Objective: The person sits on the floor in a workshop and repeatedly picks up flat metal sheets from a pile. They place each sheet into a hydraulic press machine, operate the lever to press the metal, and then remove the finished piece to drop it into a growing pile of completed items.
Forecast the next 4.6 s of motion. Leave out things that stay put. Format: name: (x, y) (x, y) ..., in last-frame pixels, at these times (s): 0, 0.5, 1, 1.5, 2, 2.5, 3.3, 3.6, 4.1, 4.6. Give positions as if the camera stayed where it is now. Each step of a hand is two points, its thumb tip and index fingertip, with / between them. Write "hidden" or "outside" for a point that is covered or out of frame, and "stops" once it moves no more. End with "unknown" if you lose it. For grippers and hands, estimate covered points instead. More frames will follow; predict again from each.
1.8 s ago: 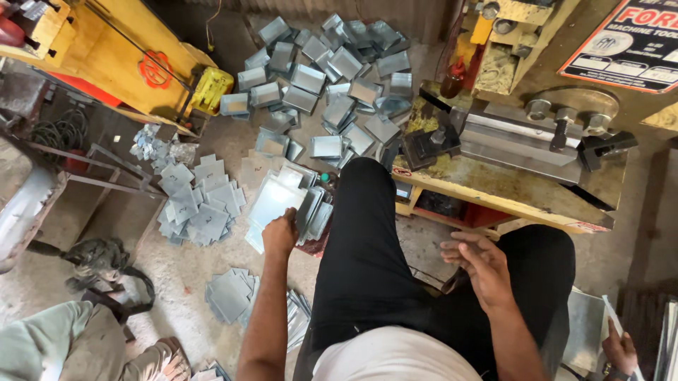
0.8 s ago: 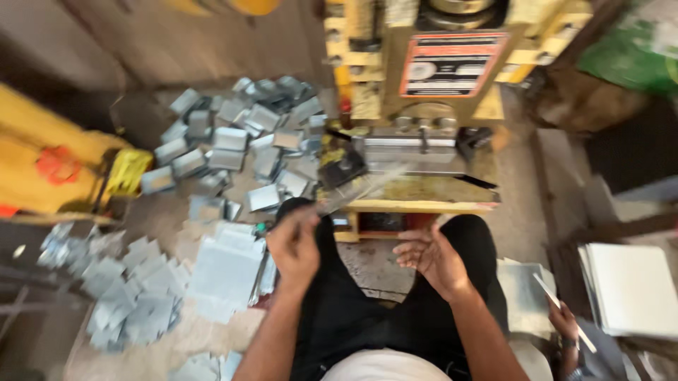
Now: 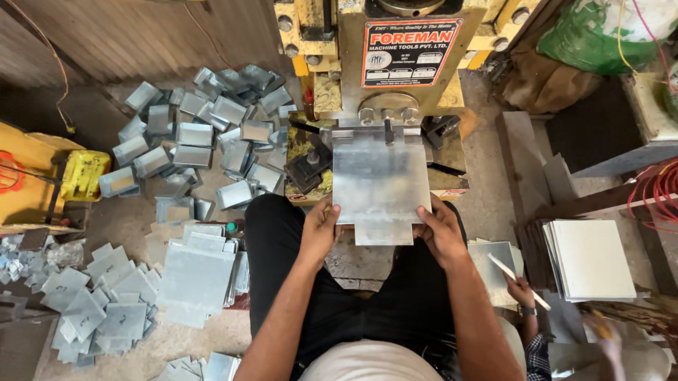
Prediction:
notched metal sheet folded into a tray: (380, 182) (386, 179) (382, 173) (387, 156) (396, 177) (380, 170) (388, 157) (378, 162) stops
left hand: (338, 205)/(341, 194) (343, 209)/(347, 199) (335, 199)/(342, 188) (318, 191)/(345, 188) (355, 220)/(387, 201) (339, 199)/(341, 191) (319, 197)/(348, 198) (327, 191)/(355, 184) (340, 196)/(343, 185) (355, 221)/(366, 219)
right hand: (419, 208)/(412, 193) (426, 195)/(431, 176) (433, 186)/(428, 171) (460, 173)/(434, 174) (403, 258)/(382, 240) (424, 200)/(430, 181) (456, 180)/(437, 178) (425, 156)/(416, 164) (385, 201)/(377, 198) (385, 199)/(382, 198)

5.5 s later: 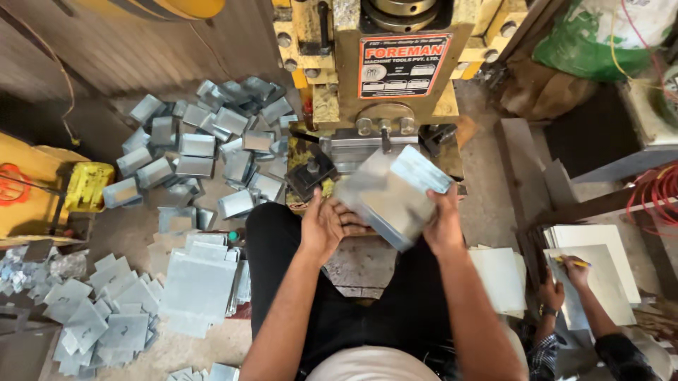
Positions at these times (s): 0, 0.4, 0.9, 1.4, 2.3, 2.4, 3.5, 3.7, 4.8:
notched metal sheet folded into a tray: (392, 195) (375, 164) (376, 156) (381, 193) (159, 156) (178, 138) stops
notched metal sheet folded into a tray: (197, 288) (197, 288) (197, 288) (197, 288) (197, 288) (190, 293) (330, 231) (374, 206) (380, 168)
left hand: (320, 191)/(355, 191) (344, 196)/(337, 178) (344, 186)/(326, 177) (332, 212)/(337, 220) (209, 240)/(181, 236) (232, 276)/(195, 269) (281, 224)/(283, 217) (334, 221)/(334, 223) (309, 199)/(340, 194)
right hand: (430, 191)/(434, 177) (390, 191)/(415, 161) (394, 186)/(425, 159) (424, 195)/(422, 191) (353, 263)/(343, 246) (349, 263)/(341, 246) (379, 259)/(374, 238) (415, 230)/(410, 215) (442, 172)/(417, 172)

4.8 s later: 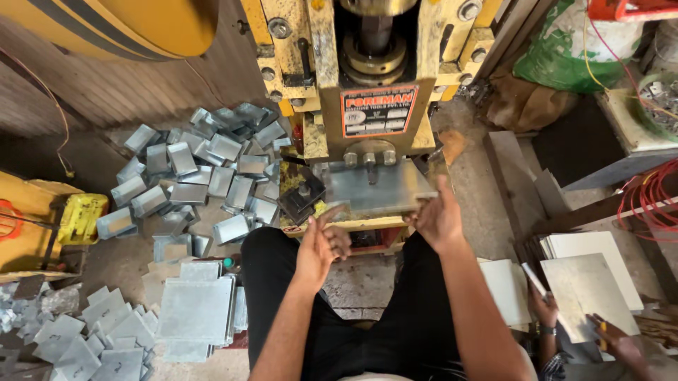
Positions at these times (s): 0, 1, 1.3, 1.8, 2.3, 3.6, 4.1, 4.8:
notched metal sheet folded into a tray: (377, 185) (374, 201) (372, 203) (373, 202) (378, 189) (368, 193) (368, 185) (376, 193)
left hand: (309, 218)/(339, 212) (330, 224)/(332, 225) (332, 235)/(338, 229) (318, 226)/(340, 228) (328, 226)/(354, 224) (344, 247)/(353, 243) (370, 196)/(376, 214) (353, 232)/(333, 206)
right hand: (439, 186)/(414, 186) (418, 228)/(421, 204) (421, 222)/(421, 203) (439, 204)/(417, 204) (433, 188)/(425, 185) (377, 227)/(371, 228) (395, 232)/(381, 235) (393, 224)/(416, 186)

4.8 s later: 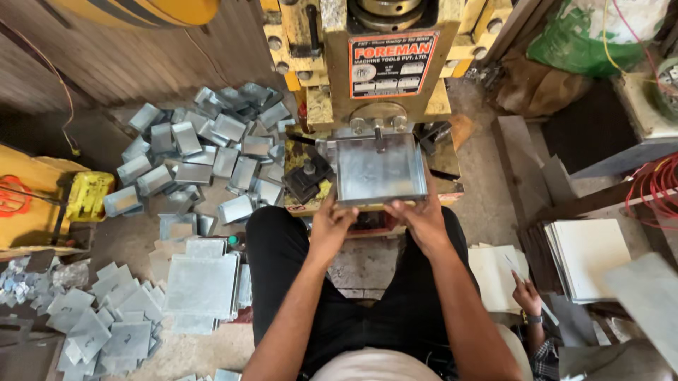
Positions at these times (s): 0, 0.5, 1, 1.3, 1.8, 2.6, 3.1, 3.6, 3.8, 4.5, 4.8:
notched metal sheet folded into a tray: (380, 169) (376, 162) (377, 159) (380, 163) (380, 165) (172, 111) (220, 125) (243, 116) stops
notched metal sheet folded into a tray: (199, 286) (199, 286) (199, 286) (199, 286) (199, 286) (199, 286) (205, 283) (199, 286) (196, 288) (173, 277) (311, 226)
left hand: (356, 209)/(336, 183) (342, 195)/(333, 176) (342, 190)/(332, 171) (347, 191)/(330, 172) (341, 213)/(331, 189) (211, 203)/(216, 179) (213, 274)/(167, 275) (239, 291)/(204, 278) (229, 296)/(212, 287) (132, 300)/(128, 295) (258, 240)/(259, 229)
right hand: (397, 202)/(421, 165) (395, 191)/(415, 158) (395, 187)/(414, 156) (396, 187)/(417, 156) (414, 191)/(422, 167) (350, 255)/(340, 238) (360, 257)/(352, 244) (360, 255)/(352, 243) (362, 257)/(354, 245) (377, 252)/(368, 245) (377, 277)/(366, 245)

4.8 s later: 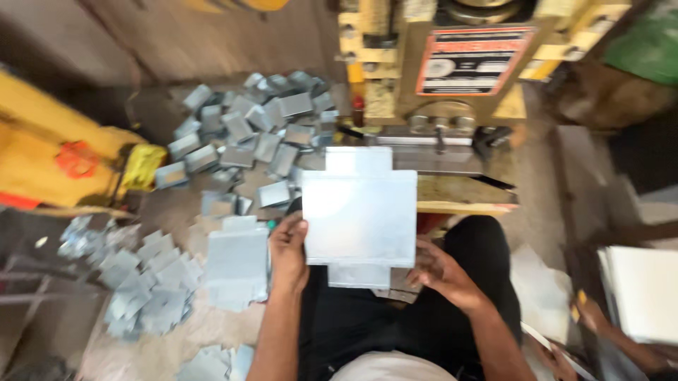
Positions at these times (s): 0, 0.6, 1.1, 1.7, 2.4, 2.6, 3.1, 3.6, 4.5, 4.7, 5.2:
notched metal sheet folded into a tray: (359, 217) (428, 199) (428, 185) (428, 184) (422, 203) (433, 203) (424, 194) (426, 182) (436, 175) (421, 173) (423, 179)
left hand: (305, 224)/(306, 215) (383, 229)/(384, 228) (379, 208)/(387, 204) (361, 198)/(387, 215) (408, 230)/(408, 216) (390, 210)/(395, 205) (379, 219)/(387, 221) (371, 203)/(383, 206) (397, 209)/(401, 198) (382, 202)/(385, 192) (400, 235)/(408, 236)
right hand: (419, 276)/(410, 243) (465, 233)/(465, 219) (477, 211)/(476, 196) (491, 183)/(473, 180) (490, 251)/(483, 242) (507, 220)/(495, 218) (483, 230)/(462, 231) (495, 210)/(462, 217) (452, 212)/(451, 199) (431, 213)/(429, 205) (431, 213)/(437, 205)

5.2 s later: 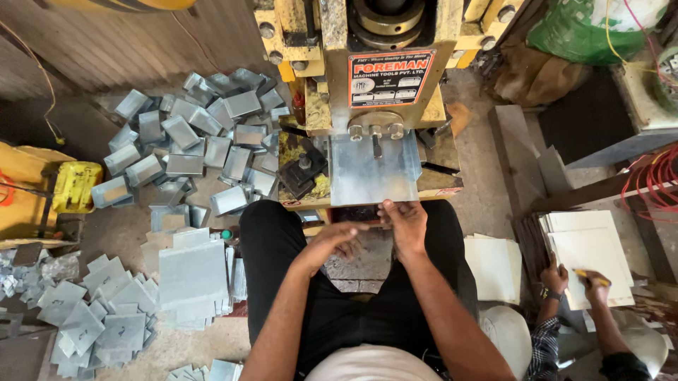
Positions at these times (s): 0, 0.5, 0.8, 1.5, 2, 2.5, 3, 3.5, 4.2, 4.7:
notched metal sheet folded into a tray: (374, 170) (378, 168) (376, 202) (379, 155) (379, 155) (379, 156) (380, 156) (337, 209) (176, 133) (193, 129)
left hand: (357, 228)/(367, 228) (378, 190)/(381, 209) (320, 195)/(342, 192) (343, 189)/(334, 169) (343, 190)/(334, 169) (342, 189)/(322, 172) (347, 195)/(334, 166) (314, 223)/(312, 217) (216, 257)/(182, 249) (205, 278)/(200, 271)
right hand: (386, 203)/(391, 194) (427, 197)/(401, 199) (429, 182)/(410, 164) (397, 181)/(420, 154) (397, 184)/(421, 154) (399, 184)/(420, 157) (407, 179)/(422, 155) (381, 240)/(393, 196) (347, 254)/(339, 246) (349, 254)/(342, 246)

